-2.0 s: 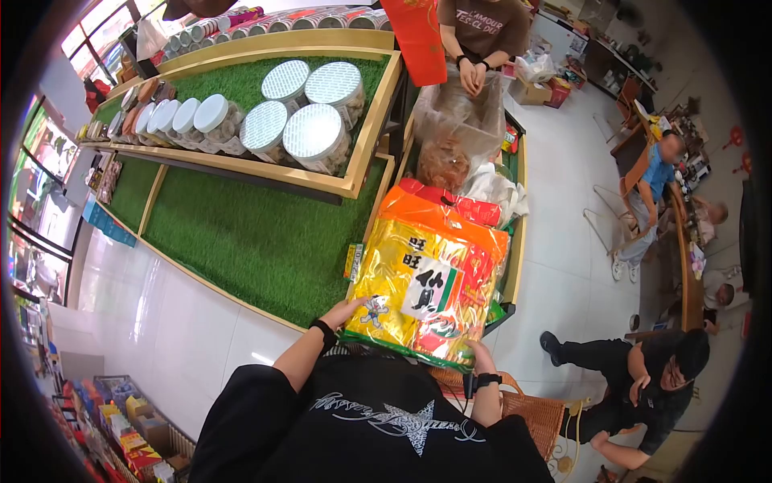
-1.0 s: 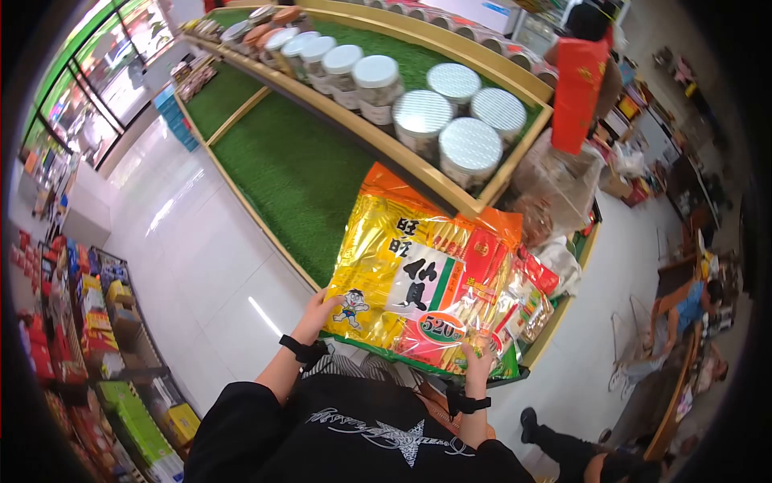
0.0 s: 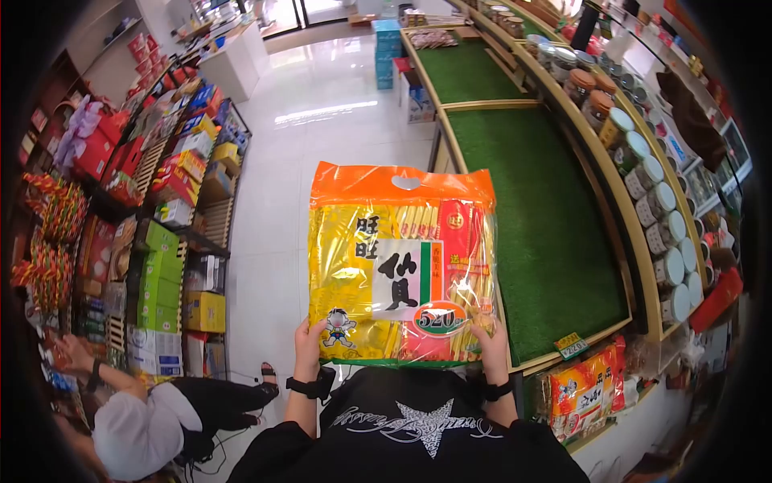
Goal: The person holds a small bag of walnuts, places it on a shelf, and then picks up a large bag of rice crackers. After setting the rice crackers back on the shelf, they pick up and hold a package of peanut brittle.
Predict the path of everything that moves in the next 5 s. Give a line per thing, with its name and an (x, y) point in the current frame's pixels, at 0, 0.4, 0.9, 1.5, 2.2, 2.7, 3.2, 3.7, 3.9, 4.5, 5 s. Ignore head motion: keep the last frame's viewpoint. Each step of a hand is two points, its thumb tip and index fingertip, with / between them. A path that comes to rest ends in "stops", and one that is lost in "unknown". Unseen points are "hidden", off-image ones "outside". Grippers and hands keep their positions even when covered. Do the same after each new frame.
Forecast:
yellow bag of rice crackers: (403, 268) (369, 248) (415, 147) (402, 127) (349, 69) (366, 47) (381, 40) (381, 26) (373, 17) (367, 21) (389, 8)
left hand: (325, 323)/(329, 315) (306, 314)/(310, 307) (353, 201)/(355, 196) (347, 163)/(351, 162) (298, 100)/(302, 100) (325, 66)/(328, 68) (337, 55)/(345, 58) (344, 36)/(347, 39) (338, 27)/(341, 29) (334, 28)/(337, 31) (360, 14)/(362, 15)
right hand: (474, 326)/(477, 315) (453, 286)/(452, 281) (492, 184)/(489, 183) (465, 154)/(465, 156) (419, 82)/(405, 92) (422, 60)/(415, 65) (429, 47)/(424, 50) (418, 35)/(416, 38) (407, 25)/(406, 29) (403, 23)/(400, 30) (420, 16)/(419, 19)

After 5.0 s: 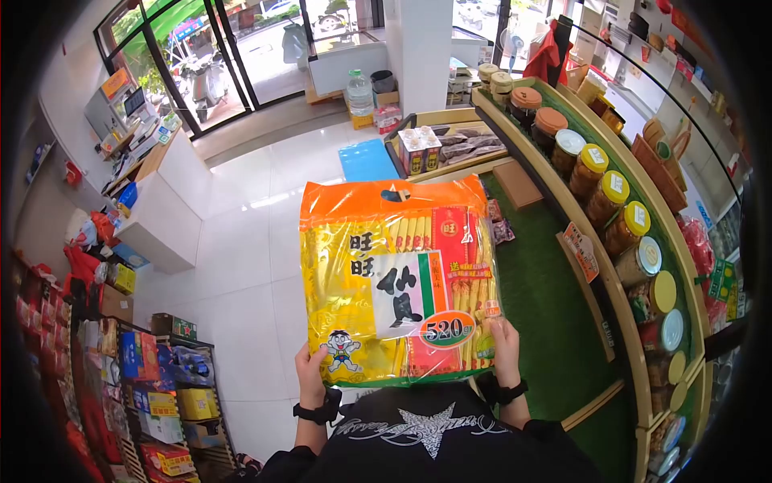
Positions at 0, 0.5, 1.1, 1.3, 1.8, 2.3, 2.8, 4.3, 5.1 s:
yellow bag of rice crackers: (401, 284) (462, 277) (523, 292) (520, 301) (513, 308) (505, 306) (503, 307) (531, 297) (531, 297)
left hand: (323, 349)/(329, 338) (392, 305)/(395, 300) (471, 252)/(473, 254) (474, 254)/(477, 258) (483, 264)/(484, 269) (468, 276)/(470, 278) (453, 281)/(450, 274) (483, 430)/(487, 431) outside
right hand: (493, 322)/(487, 323) (536, 324)/(529, 323) (552, 364)/(545, 359) (537, 375)/(529, 371) (527, 372)/(521, 371) (503, 353)/(501, 356) (483, 367)/(486, 382) outside outside

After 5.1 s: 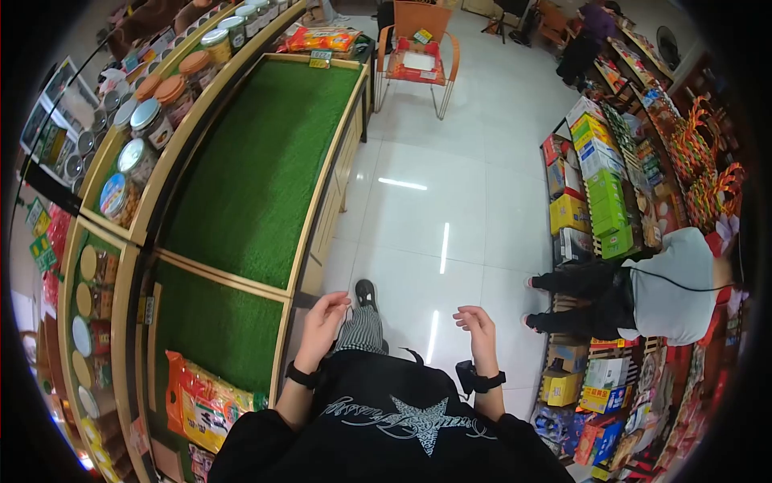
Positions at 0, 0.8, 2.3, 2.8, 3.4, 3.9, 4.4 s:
left hand: (342, 308)/(346, 295) (334, 180)/(338, 173) (391, 60)/(392, 58) (362, 45)/(363, 45) (371, 30)/(367, 30) (383, 25)/(377, 26) (357, 17)/(350, 19)
right hand: (467, 313)/(461, 310) (439, 187)/(433, 187) (463, 72)/(460, 72) (426, 52)/(424, 54) (422, 30)/(420, 32) (428, 25)/(426, 26) (394, 9)/(392, 11)

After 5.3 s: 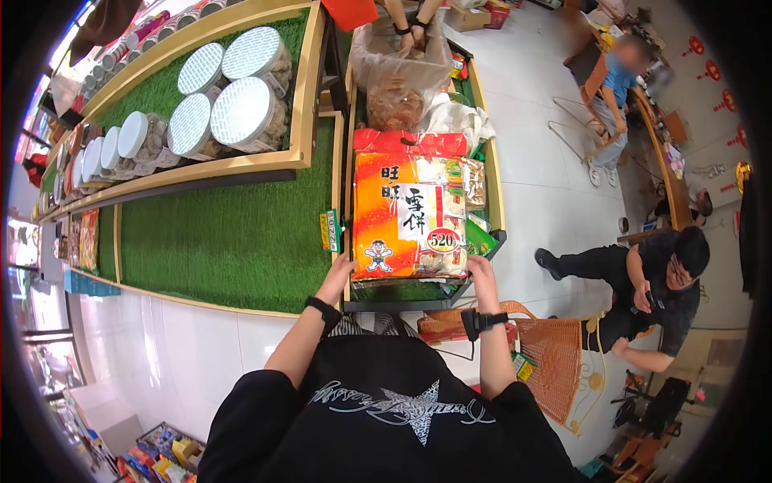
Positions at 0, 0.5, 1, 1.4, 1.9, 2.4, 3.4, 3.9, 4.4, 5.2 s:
orange and red bag of snow rice crackers: (409, 208) (408, 220) (405, 236) (388, 238) (269, 311) (202, 392) (148, 410) (132, 378) (114, 368) (97, 371)
left hand: (354, 260)/(350, 254) (364, 260)/(353, 259) (368, 272)/(362, 269) (349, 295)/(341, 286) (264, 389)/(258, 380) (224, 449)/(221, 443) (183, 452)/(184, 450) (160, 420)/(162, 420) (136, 408)/(139, 407) (119, 405)/(120, 405)
right hand: (469, 262)/(468, 256) (461, 257)/(457, 262) (458, 277)/(457, 277) (457, 277)/(461, 268) (359, 324)/(363, 307) (255, 390)/(254, 374) (160, 382)/(158, 372) (140, 347)/(143, 340) (120, 341)/(124, 335) (100, 347)/(103, 342)

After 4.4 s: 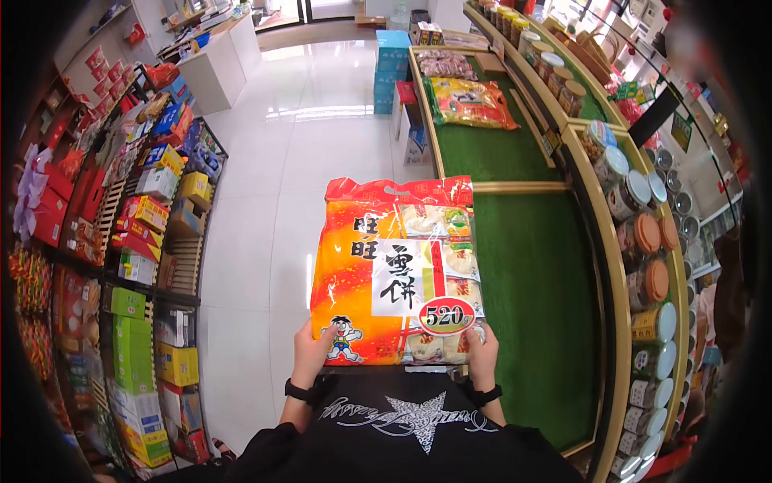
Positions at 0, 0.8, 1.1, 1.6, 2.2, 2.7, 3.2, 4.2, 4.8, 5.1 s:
orange and red bag of snow rice crackers: (397, 274) (357, 184) (374, 136) (422, 111) (475, 109) (484, 110) (501, 129) (490, 147) (505, 156) (505, 156)
left hand: (335, 326)/(331, 319) (298, 229)/(296, 225) (322, 174)/(318, 173) (377, 129)/(372, 131) (433, 93)/(430, 98) (451, 91)/(449, 97) (475, 105)/(474, 109) (460, 133)/(458, 132) (459, 131)/(459, 136) (481, 167)/(484, 174)
right hand: (467, 330)/(469, 326) (422, 229)/(425, 229) (436, 178)/(437, 179) (473, 148)/(473, 151) (493, 153)/(494, 158) (481, 142)/(481, 150) (495, 155)/(495, 165) (465, 169)/(472, 178) (450, 209)/(451, 215) (434, 246)/(437, 251)

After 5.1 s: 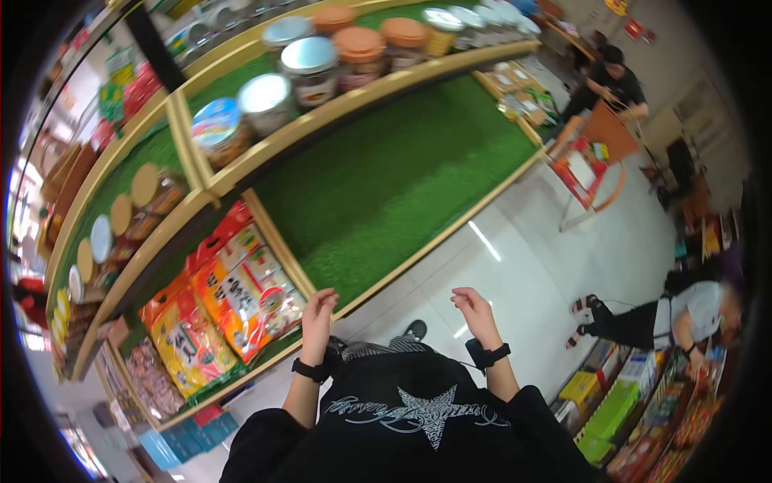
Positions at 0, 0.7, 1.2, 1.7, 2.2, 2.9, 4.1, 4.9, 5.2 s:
clear package of peanut brittle: (526, 109) (526, 109) (526, 109) (526, 109) (526, 109) (526, 109) (526, 109) (533, 98) (543, 96)
left hand: (331, 301)/(332, 291) (505, 275)/(506, 270) (541, 192)/(541, 191) (553, 171)/(553, 170) (595, 160)/(595, 158) (598, 148)/(596, 145) (547, 103)/(541, 105) (533, 108)/(536, 110) (548, 103)/(542, 110)
right hand: (459, 299)/(455, 293) (556, 337)/(554, 332) (591, 254)/(589, 250) (589, 224)/(587, 223) (628, 195)/(626, 194) (623, 177)/(620, 176) (561, 102)/(557, 101) (544, 103)/(546, 107) (556, 100)/(554, 106)

